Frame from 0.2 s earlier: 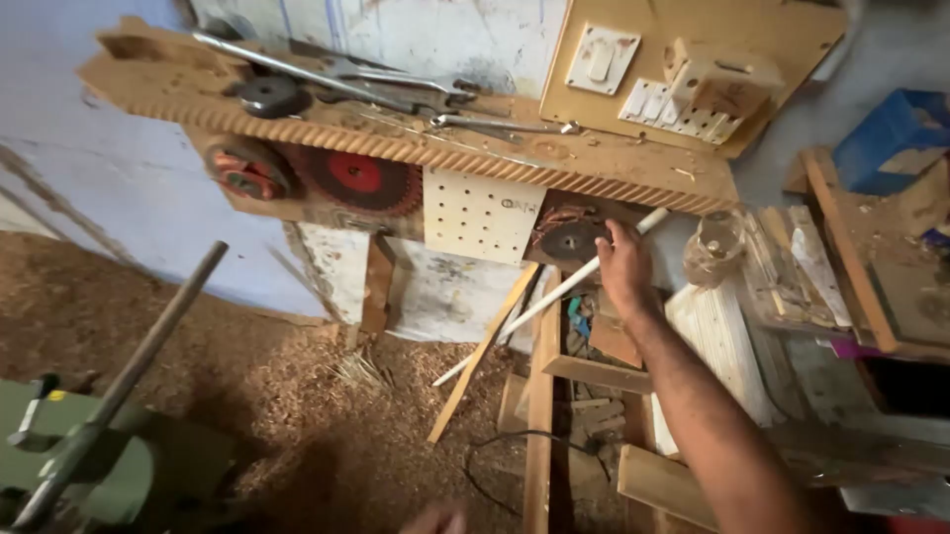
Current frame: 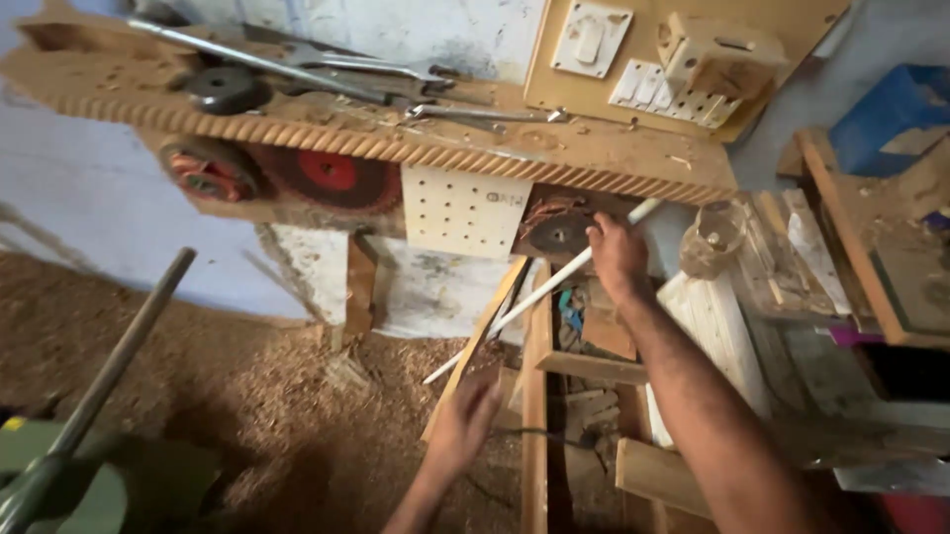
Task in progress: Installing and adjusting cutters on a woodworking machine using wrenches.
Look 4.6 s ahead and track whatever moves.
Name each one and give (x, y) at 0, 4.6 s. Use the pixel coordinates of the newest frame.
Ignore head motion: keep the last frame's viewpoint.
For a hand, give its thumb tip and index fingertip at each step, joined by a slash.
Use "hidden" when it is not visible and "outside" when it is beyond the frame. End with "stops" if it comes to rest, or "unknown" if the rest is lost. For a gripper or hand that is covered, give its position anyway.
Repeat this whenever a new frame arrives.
right hand: (590, 227)/(598, 214) (529, 225)/(530, 217)

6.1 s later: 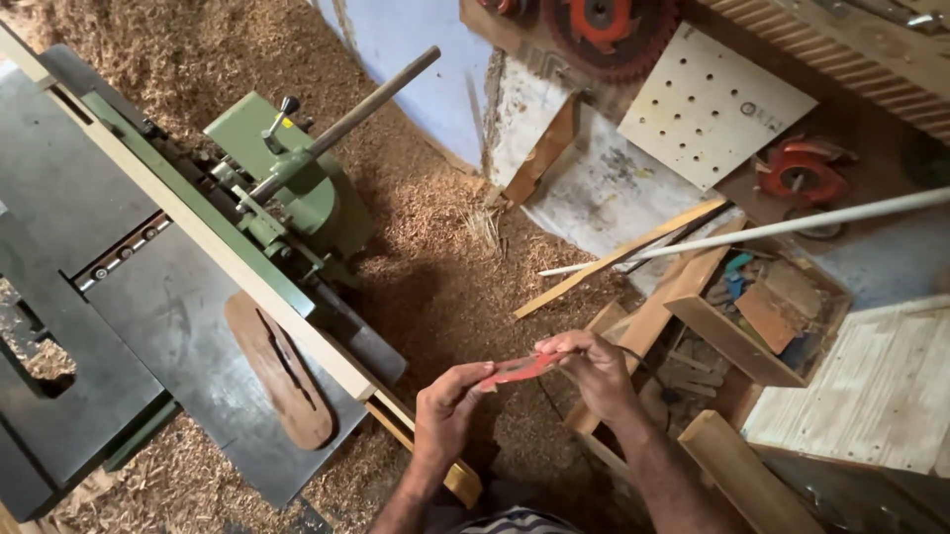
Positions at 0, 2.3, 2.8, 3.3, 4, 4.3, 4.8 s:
pinkish-red six-tooth cutter: (520, 369) hidden (482, 381) (245, 431) (220, 362) stops
orange-red six-tooth cutter marked S: (805, 168) (815, 156) (604, 276) (356, 413) (291, 404) (247, 387) (190, 416)
thick orange profile cutter: (800, 178) (812, 167) (615, 284) (360, 409) (292, 399) (239, 393) (173, 427)
right hand: (562, 359)/(562, 351) (823, 182)/(833, 175) (634, 280)/(634, 268) (392, 373)/(389, 370) (333, 379)/(329, 375) (286, 398)/(297, 384) (229, 473)/(220, 428)

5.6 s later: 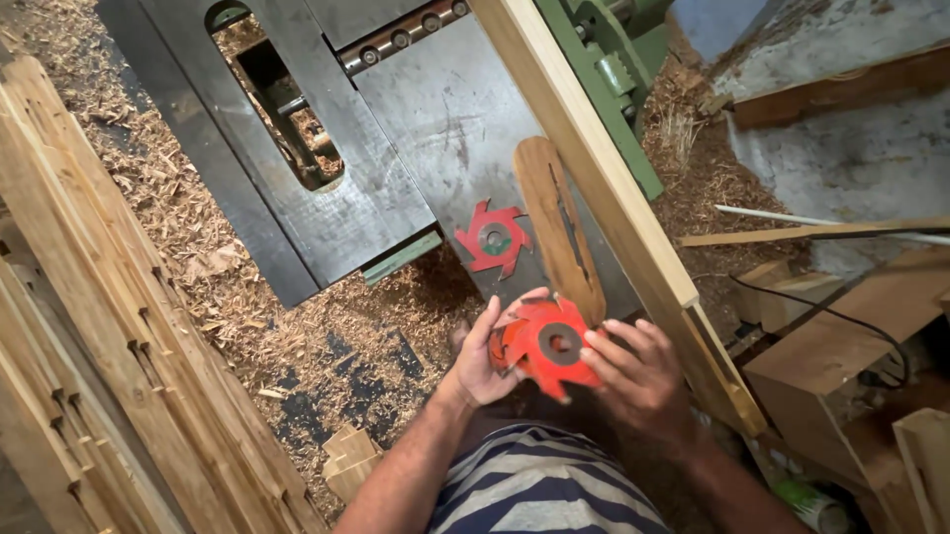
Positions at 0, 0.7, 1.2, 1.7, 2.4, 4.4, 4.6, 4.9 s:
orange-red six-tooth cutter marked S: (560, 344) (615, 319) (609, 319) (610, 323) (586, 295) stops
thick orange profile cutter: (517, 341) (529, 371) (521, 371) (516, 369) (484, 364) outside outside hidden
left hand: (495, 300)/(546, 295) (477, 319)/(538, 325) (473, 321)/(533, 324) (471, 321)/(531, 323) (454, 327)/(496, 318) unknown
right hand: (591, 384)/(586, 350) (667, 326)/(645, 319) (661, 324)/(640, 313) (666, 319)/(645, 325) (603, 312)/(617, 296) outside outside (934, 312)/(936, 296)

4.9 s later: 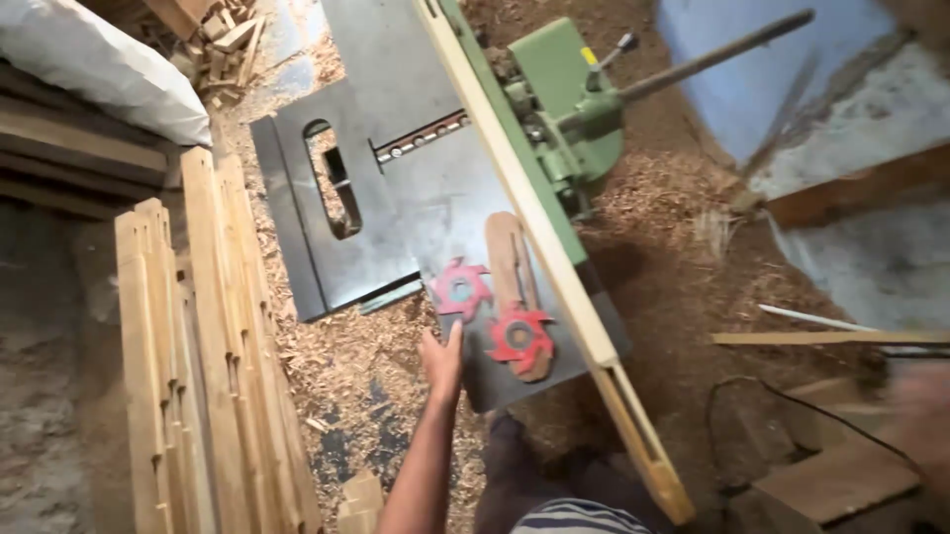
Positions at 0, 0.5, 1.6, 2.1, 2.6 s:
pinkish-red six-tooth cutter: (460, 291) (448, 299) outside outside outside
left hand: (460, 326)/(433, 329) (439, 301)/(438, 312) (658, 416)/(689, 393) unknown
right hand: (845, 377)/(849, 360) (573, 469)/(572, 456) outside outside outside

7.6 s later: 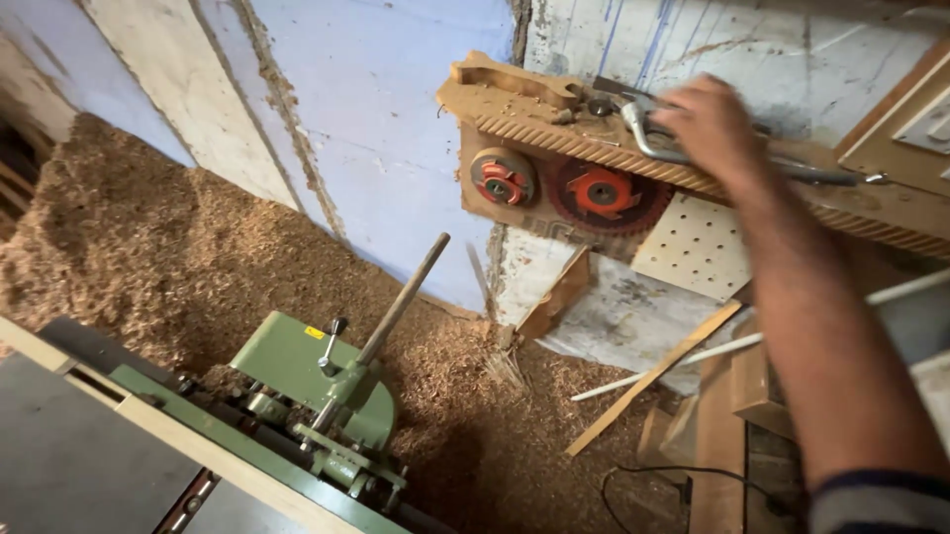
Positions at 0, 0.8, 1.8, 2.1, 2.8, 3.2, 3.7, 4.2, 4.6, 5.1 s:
right hand: (657, 117)/(659, 105) (559, 286)/(545, 314) outside outside outside outside outside outside outside outside

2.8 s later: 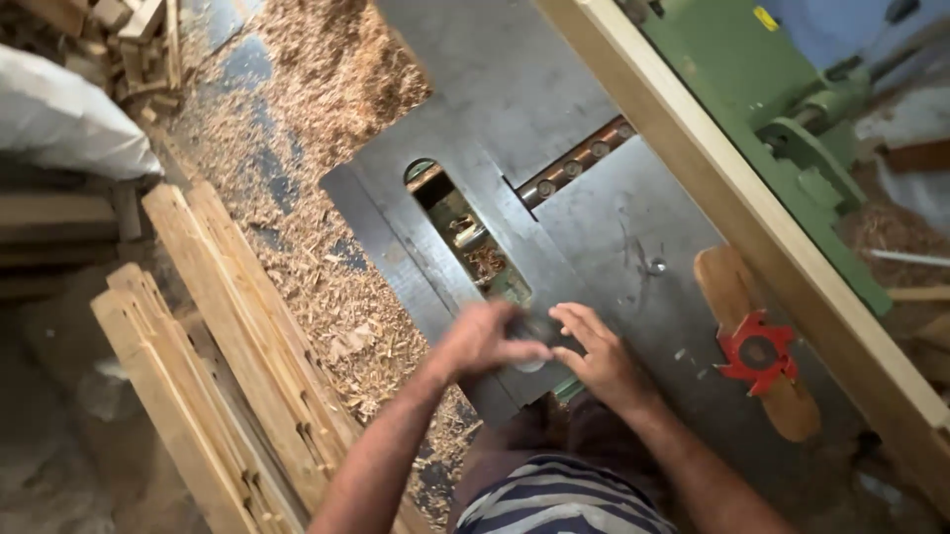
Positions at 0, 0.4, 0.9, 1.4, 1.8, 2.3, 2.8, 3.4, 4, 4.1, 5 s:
orange-red six-tooth cutter marked S: (757, 352) (757, 352) (757, 352) (764, 367) (752, 355) (489, 243) (493, 216) (499, 239) stops
silver washer: (530, 359) (530, 359) (530, 359) (530, 359) (530, 359) (530, 359) (530, 359) (530, 359) (517, 336) (521, 335) hidden
left hand: (543, 350)/(524, 317) (493, 278)/(475, 238) (507, 251)/(491, 211) (509, 242)/(489, 213) (536, 338)/(528, 320) (476, 324)/(467, 308) (482, 288)/(481, 275) (518, 249)/(492, 223) (526, 370)/(504, 314) (527, 368)/(506, 314) (481, 248)/(473, 231)
right hand: (563, 353)/(555, 320) (612, 420)/(615, 407) (643, 421)/(647, 418) (764, 367)/(798, 337) (766, 348)/(776, 345) (497, 237)/(511, 236) (495, 216)/(508, 216) (573, 332)/(582, 308) (512, 348)/(522, 326) (513, 352)/(521, 325) (555, 364)/(557, 351)

